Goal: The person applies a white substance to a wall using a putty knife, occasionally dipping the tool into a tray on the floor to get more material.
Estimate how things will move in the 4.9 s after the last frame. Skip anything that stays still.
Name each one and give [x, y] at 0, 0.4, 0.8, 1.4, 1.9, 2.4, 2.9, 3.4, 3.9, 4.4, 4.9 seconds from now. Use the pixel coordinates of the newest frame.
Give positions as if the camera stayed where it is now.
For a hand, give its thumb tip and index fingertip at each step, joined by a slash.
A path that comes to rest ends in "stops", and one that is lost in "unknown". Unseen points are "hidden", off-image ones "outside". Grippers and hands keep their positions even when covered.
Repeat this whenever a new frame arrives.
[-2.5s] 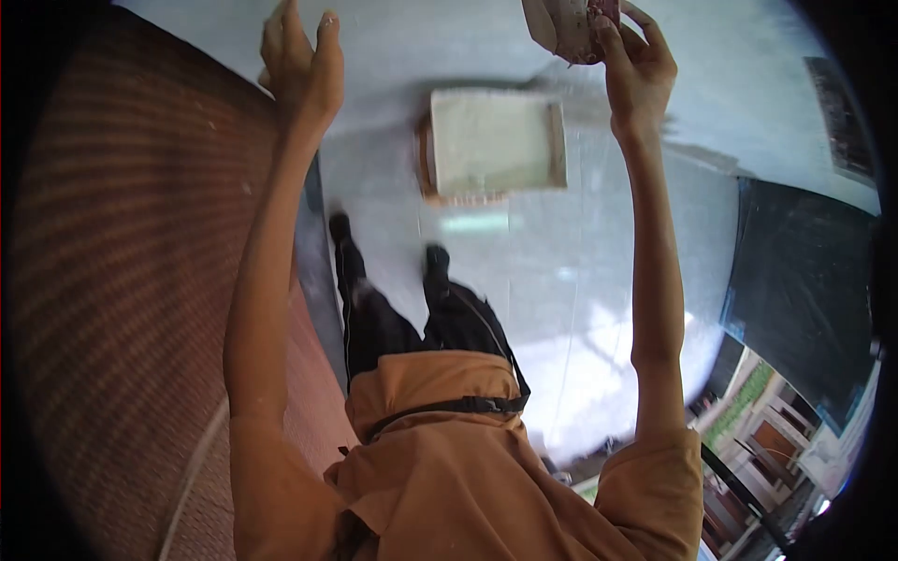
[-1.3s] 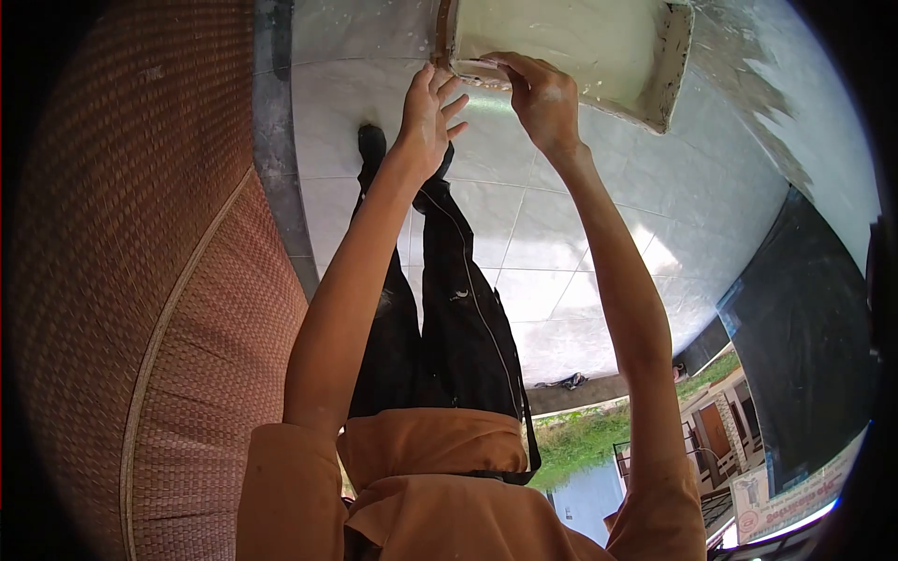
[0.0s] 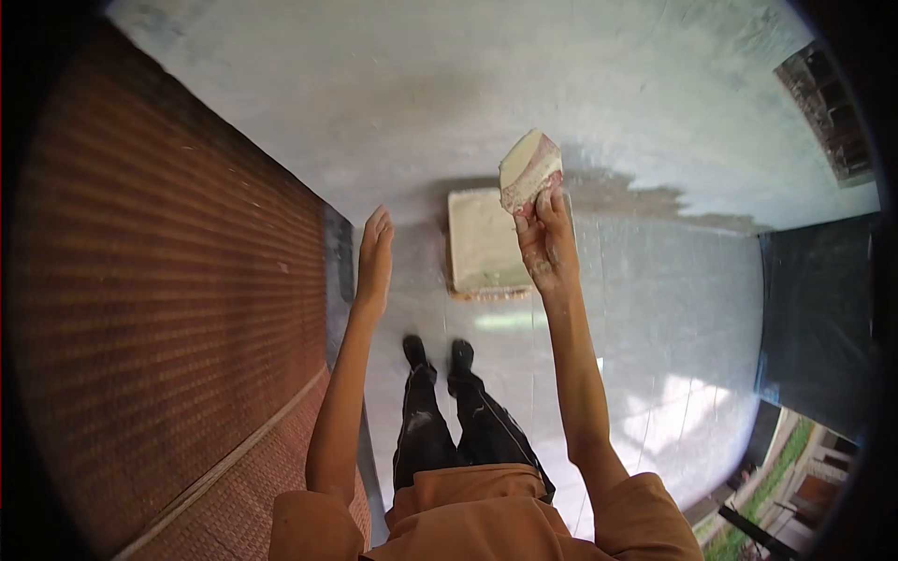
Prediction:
maroon plastic putty scraper: [530, 171] outside hidden hidden hidden hidden hidden hidden hidden hidden hidden
right hand: [544, 195]/[543, 169] outside unknown

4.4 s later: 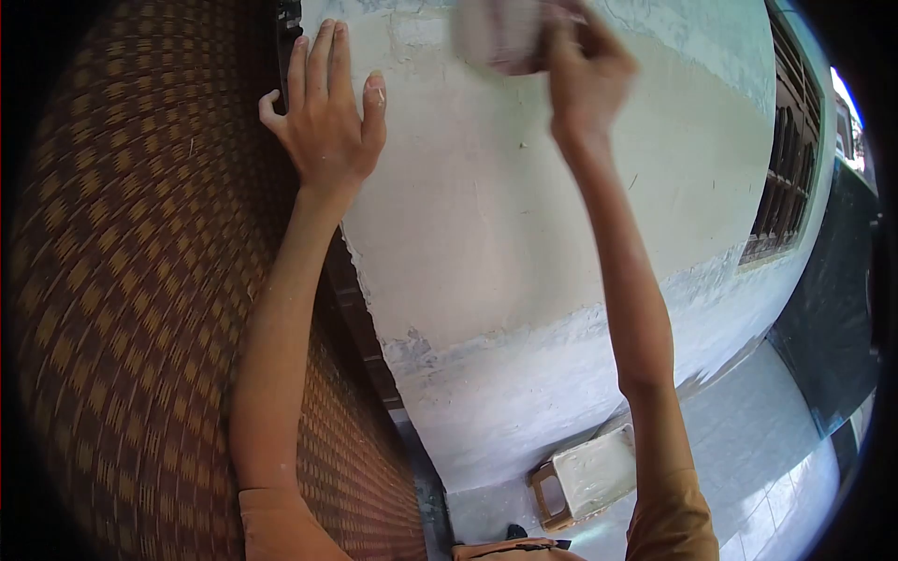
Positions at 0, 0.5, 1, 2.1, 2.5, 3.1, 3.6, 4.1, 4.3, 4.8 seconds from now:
maroon plastic putty scraper: [508, 31] [460, 38] [563, 50] [577, 51] [575, 29] [509, 13] [593, 13] [517, 29] [569, 33] [527, 16]
right hand: [552, 17]/[556, 4] [499, 20]/[500, 8] [590, 40]/[597, 24] [609, 47]/[618, 35] [608, 27]/[614, 15] outside [618, 2]/outside [560, 23]/[567, 8] [603, 29]/[607, 15] [569, 11]/outside

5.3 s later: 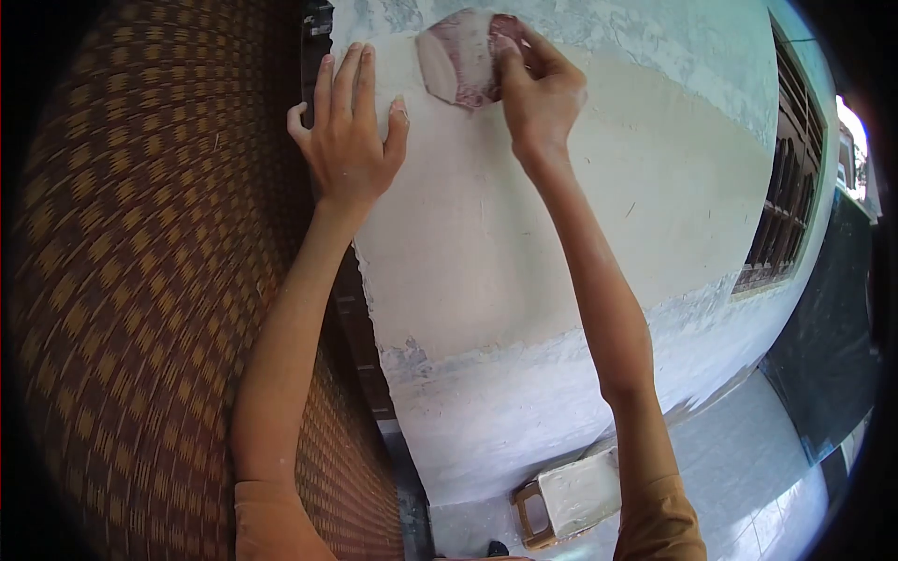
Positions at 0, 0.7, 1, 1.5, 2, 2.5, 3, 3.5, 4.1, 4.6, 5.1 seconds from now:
maroon plastic putty scraper: [469, 58] [500, 65] [532, 41] [494, 41] [583, 78] [597, 316] [607, 489] [576, 522] [568, 529] [568, 520] [597, 493]
right hand: [514, 45]/[520, 29] [544, 59]/[553, 44] [572, 29]/[577, 13] [532, 15]/[529, 3] [615, 78]/[624, 71] [629, 311]/[630, 294] [615, 485]/[613, 478] [581, 517]/[576, 515] [574, 525]/[568, 523] [569, 512]/[563, 513] [603, 492]/[597, 487]

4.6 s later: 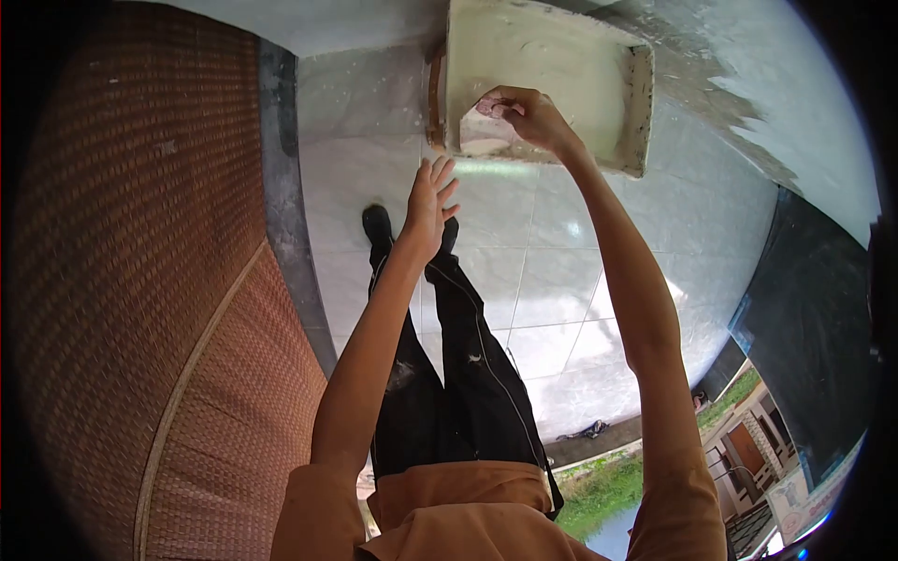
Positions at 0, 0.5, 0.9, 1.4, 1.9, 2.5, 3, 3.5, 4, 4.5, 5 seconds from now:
maroon plastic putty scraper: [487, 126] [579, 96] hidden hidden hidden hidden hidden hidden hidden hidden hidden
left hand: [426, 157]/[446, 155] [397, 136]/[411, 135] unknown
right hand: [496, 106]/[482, 103] [596, 105]/[586, 82] unknown

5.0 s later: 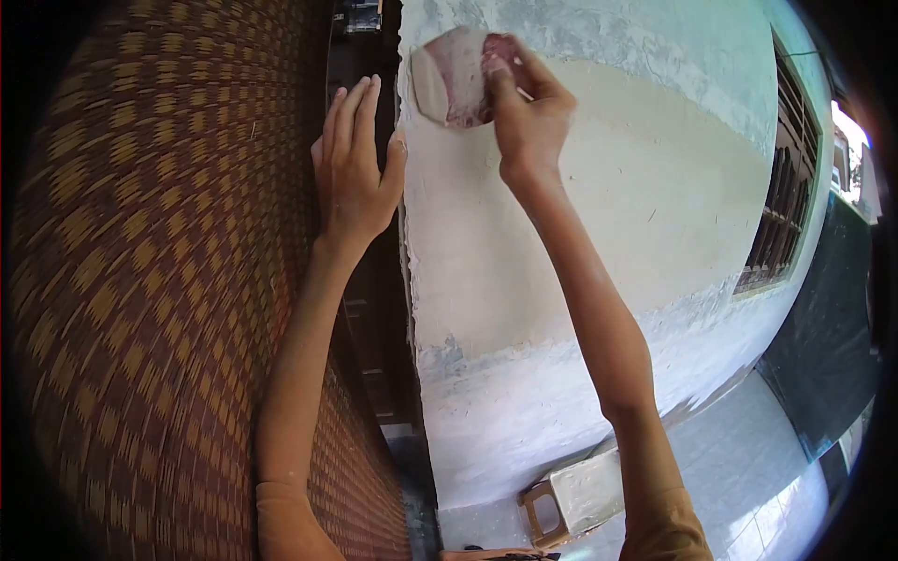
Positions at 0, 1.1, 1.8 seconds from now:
maroon plastic putty scraper: [463, 77] [466, 89] [502, 58]
left hand: [397, 135]/[378, 81] [392, 129]/[372, 78] [384, 144]/[363, 92]
right hand: [497, 63]/[509, 42] [508, 77]/[524, 55] [542, 52]/[560, 36]

